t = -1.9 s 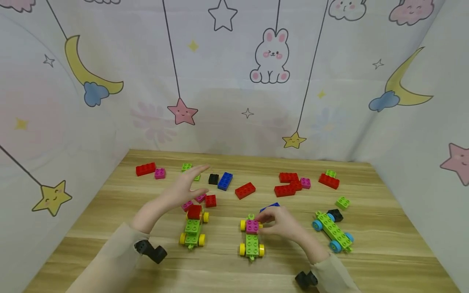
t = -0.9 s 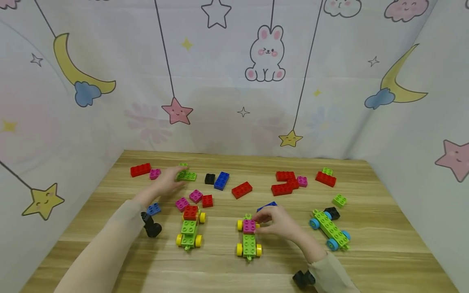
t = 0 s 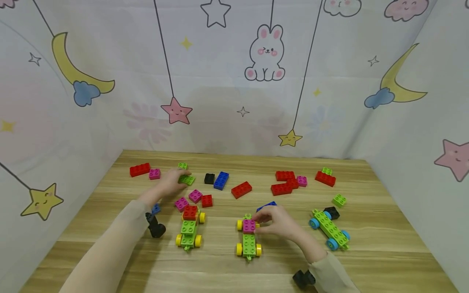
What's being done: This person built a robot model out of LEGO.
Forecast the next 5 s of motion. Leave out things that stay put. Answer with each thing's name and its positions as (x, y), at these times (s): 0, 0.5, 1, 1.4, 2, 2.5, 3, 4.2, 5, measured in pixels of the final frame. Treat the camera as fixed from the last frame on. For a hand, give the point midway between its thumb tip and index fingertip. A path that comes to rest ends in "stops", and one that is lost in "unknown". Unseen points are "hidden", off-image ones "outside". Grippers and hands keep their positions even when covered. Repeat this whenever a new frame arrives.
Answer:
lime green 2x4 plate: (186, 180) (186, 182) (186, 182) (185, 183) (187, 176) (202, 180) (231, 202) (246, 223) (247, 228)
left hand: (186, 178) (187, 182) (186, 181) (182, 183) (185, 176) (202, 180) (229, 201) (243, 225) (241, 229)
right hand: (248, 225) (248, 225) (248, 224) (248, 224) (248, 224) (248, 218) (247, 207) (245, 217) (247, 219)

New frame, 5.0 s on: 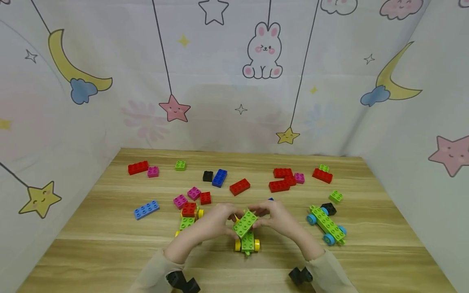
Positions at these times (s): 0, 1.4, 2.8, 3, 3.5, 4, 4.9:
right hand: (245, 216) (243, 218) (244, 222) (243, 223) stops

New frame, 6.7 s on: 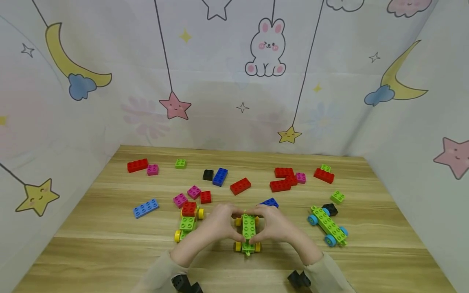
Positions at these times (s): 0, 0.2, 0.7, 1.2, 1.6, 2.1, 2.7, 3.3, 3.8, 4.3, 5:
left hand: (243, 225) (243, 225) (242, 225) (242, 224) (240, 220) (222, 191) (215, 187) (209, 191) (208, 194) stops

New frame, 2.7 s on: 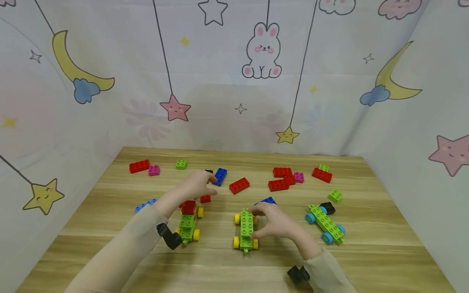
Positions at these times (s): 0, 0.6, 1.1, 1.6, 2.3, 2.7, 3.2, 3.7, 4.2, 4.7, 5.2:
small red square brick: (205, 198) (205, 198) (207, 196) (206, 196) (209, 197) (211, 198) (212, 197) (212, 197) (215, 194) (221, 193) (230, 198)
left hand: (214, 186) (208, 191) (207, 194) (205, 194) (208, 195) (211, 196) (209, 198) (210, 198) (213, 195) (220, 195) (228, 199)

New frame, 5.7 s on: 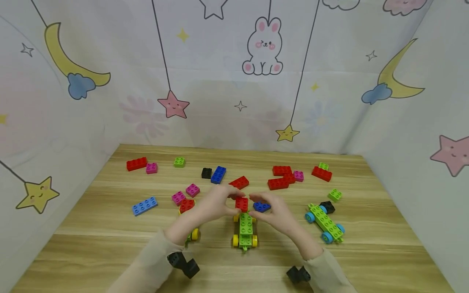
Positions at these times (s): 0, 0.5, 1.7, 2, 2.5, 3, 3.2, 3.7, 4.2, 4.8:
small red square brick: (242, 204) (246, 210) stops

